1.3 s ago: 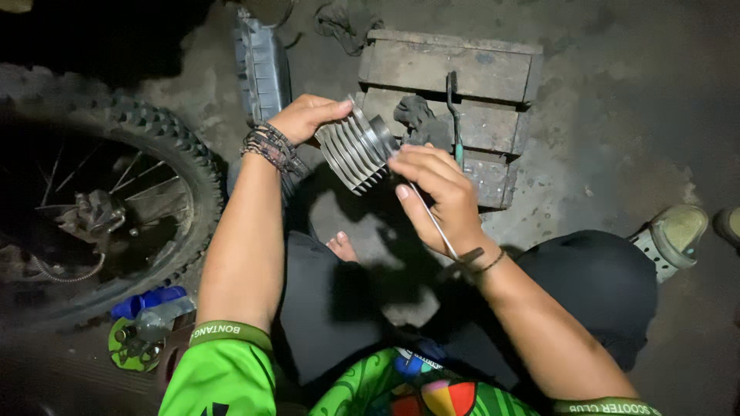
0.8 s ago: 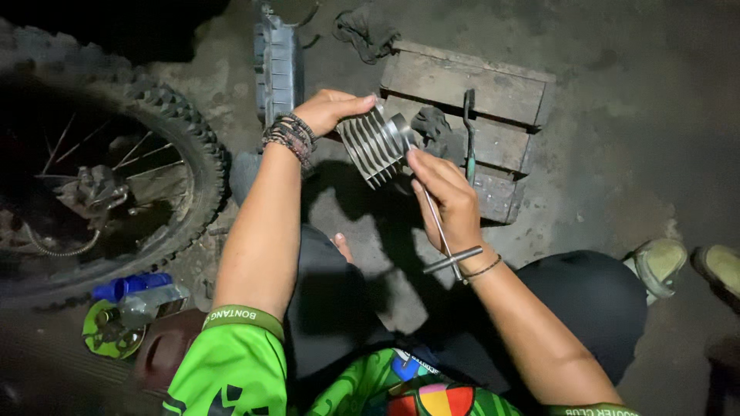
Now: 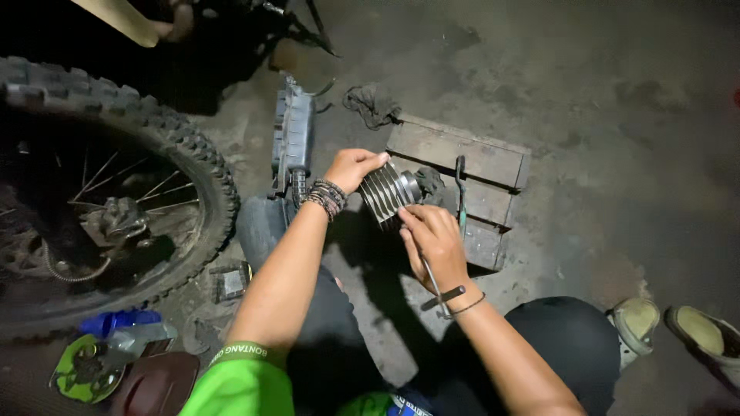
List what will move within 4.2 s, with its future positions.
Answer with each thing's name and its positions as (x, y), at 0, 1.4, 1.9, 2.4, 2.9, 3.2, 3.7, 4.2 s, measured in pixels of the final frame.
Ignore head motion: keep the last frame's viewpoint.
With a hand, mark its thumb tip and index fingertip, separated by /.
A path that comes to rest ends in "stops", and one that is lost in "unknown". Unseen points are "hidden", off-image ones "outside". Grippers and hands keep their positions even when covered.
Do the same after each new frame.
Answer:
metal T-handle tool: (430, 274) (456, 256) (455, 257) (451, 257) (454, 254) (453, 259) (449, 255) (460, 265)
left hand: (390, 160)/(385, 160) (408, 158)/(401, 158) (406, 158)/(401, 158) (411, 155)/(403, 158) (415, 161)/(408, 163) (412, 161)/(405, 161) (413, 156)/(406, 156) (417, 162)/(403, 163)
right hand: (403, 231)/(400, 213) (432, 217)/(424, 211) (431, 220)/(422, 213) (427, 216)/(419, 208) (432, 215)/(423, 211) (432, 216)/(421, 213) (431, 216)/(421, 210) (437, 225)/(425, 219)

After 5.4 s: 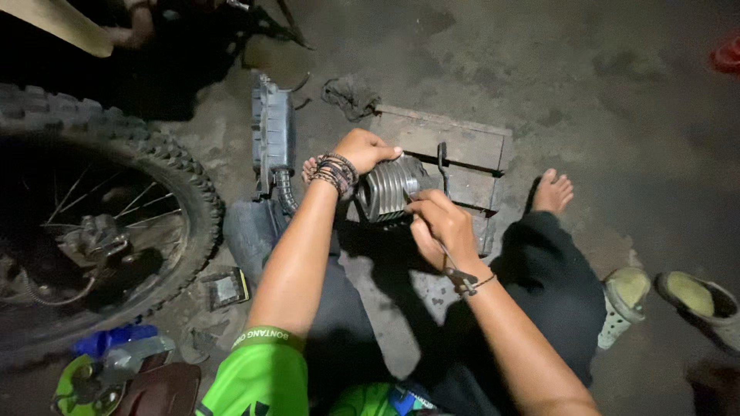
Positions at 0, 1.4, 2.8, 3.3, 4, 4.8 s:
finned metal engine cylinder: (390, 188) (389, 189) (401, 189) (399, 198) (417, 199) (413, 195)
metal T-handle tool: (443, 250) (455, 252) (450, 283) (446, 294) (476, 277) (453, 298)
left hand: (402, 156)/(393, 157) (398, 155)/(389, 155) (389, 141)/(375, 156) (417, 206)/(356, 150) (430, 191)/(399, 142) (420, 183)/(384, 142)
right hand: (416, 217)/(405, 215) (422, 219)/(414, 220) (430, 240)/(416, 236) (424, 246)/(412, 239) (453, 239)/(440, 230) (442, 248)/(432, 239)

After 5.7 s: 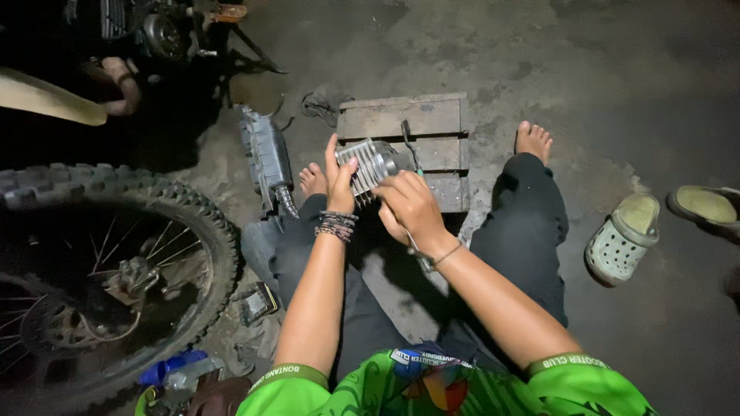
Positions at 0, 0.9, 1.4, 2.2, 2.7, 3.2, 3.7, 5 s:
metal T-handle tool: (410, 238) (408, 243) (417, 227) (430, 169) (443, 177) (443, 179) (448, 169) (440, 181)
right hand: (383, 199)/(375, 194) (380, 201)/(370, 194) (384, 193)/(376, 187) (403, 157)/(400, 155) (414, 166)/(428, 143) (430, 160)/(437, 129) (411, 164)/(451, 164) (475, 210)/(484, 206)

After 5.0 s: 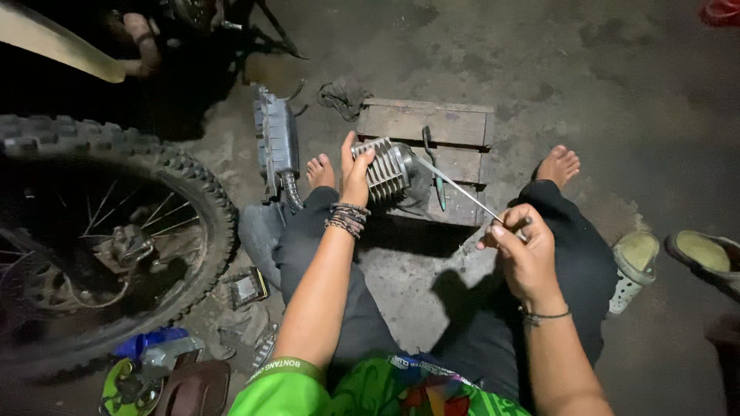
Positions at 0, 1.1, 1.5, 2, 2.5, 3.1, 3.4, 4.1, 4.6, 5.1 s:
finned metal engine cylinder: (382, 169) (382, 160) (388, 161) (388, 162) (385, 159) (387, 160) (394, 163) (396, 163) (389, 160) (399, 165)
metal T-handle tool: (465, 194) (421, 204) (423, 202) (423, 203) (419, 203) (417, 204) (425, 209) (427, 209) (421, 207) (430, 207)
left hand: (373, 147)/(351, 129) (375, 151)/(347, 119) (388, 155)/(360, 119) (387, 153)/(357, 118) (385, 149)/(356, 116) (386, 151)/(357, 117) (399, 161)/(369, 117) (397, 161)/(369, 116) (389, 154)/(360, 116) (406, 168)/(376, 117)
right hand: (497, 229)/(505, 225) (436, 246)/(425, 223) (438, 242)/(428, 218) (437, 243)/(426, 221) (433, 247)/(418, 229) (428, 251)/(425, 215) (425, 242)/(411, 231) (429, 243)/(412, 237) (425, 242)/(407, 238) (434, 239)/(413, 235)

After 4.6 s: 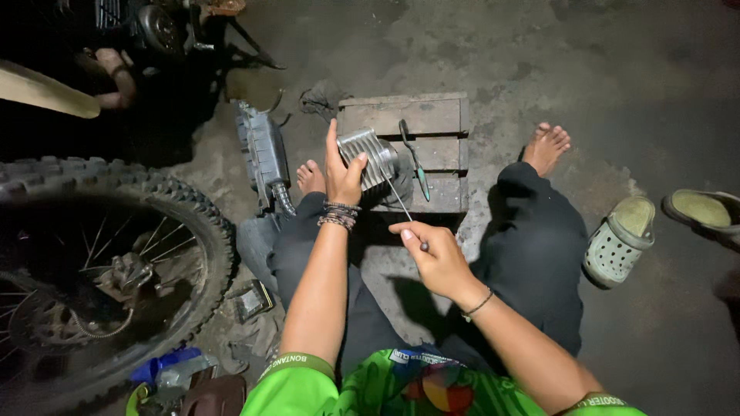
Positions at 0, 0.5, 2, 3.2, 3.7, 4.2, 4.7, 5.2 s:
metal T-handle tool: (400, 200) (408, 200) (389, 196) (388, 195) (381, 189) (390, 197) stops
left hand: (365, 152)/(332, 118) (383, 164)/(346, 118) (358, 145)/(321, 118) (361, 149)/(324, 122) (348, 140)/(317, 123) (354, 146)/(321, 120) stops
right hand: (407, 235)/(390, 232) (415, 230)/(395, 229) (392, 229)/(379, 224) (390, 226)/(379, 218) (387, 227)/(374, 218) (395, 225)/(378, 221) (398, 220)/(380, 218) (402, 215)/(389, 192)

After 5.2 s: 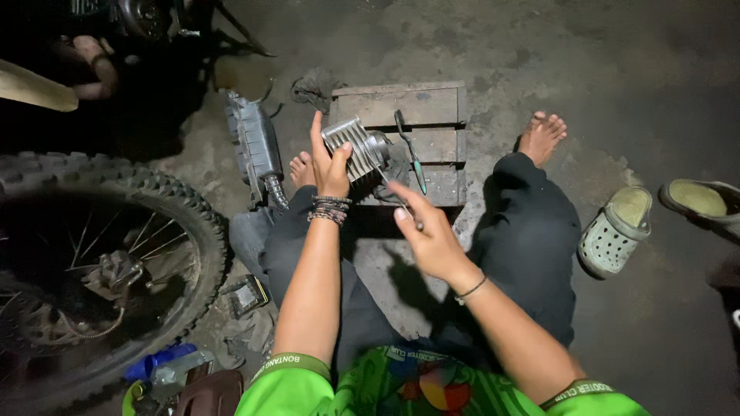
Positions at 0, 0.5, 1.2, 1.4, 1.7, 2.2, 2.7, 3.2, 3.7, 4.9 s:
finned metal engine cylinder: (355, 148) (356, 149) (350, 153) (343, 153) (339, 152) (346, 153) (354, 151) (352, 147) (352, 143) (356, 138)
metal T-handle tool: (390, 187) (393, 188) (386, 194) (376, 186) (366, 185) (373, 184) (376, 183) (376, 182) (375, 172) (386, 170)
left hand: (350, 143)/(316, 110) (351, 143)/(319, 110) (339, 144)/(311, 111) (334, 136)/(307, 111) (319, 135)/(299, 111) (333, 138)/(304, 112) (345, 140)/(314, 104) (334, 139)/(306, 127) (336, 126)/(303, 112) (347, 123)/(304, 106)
right hand: (399, 210)/(385, 185) (402, 216)/(393, 190) (394, 219)/(383, 190) (385, 216)/(377, 188) (374, 221)/(367, 190) (380, 218)/(376, 189) (382, 223)/(379, 189) (383, 229)/(381, 193) (384, 216)/(380, 183) (397, 205)/(391, 175)

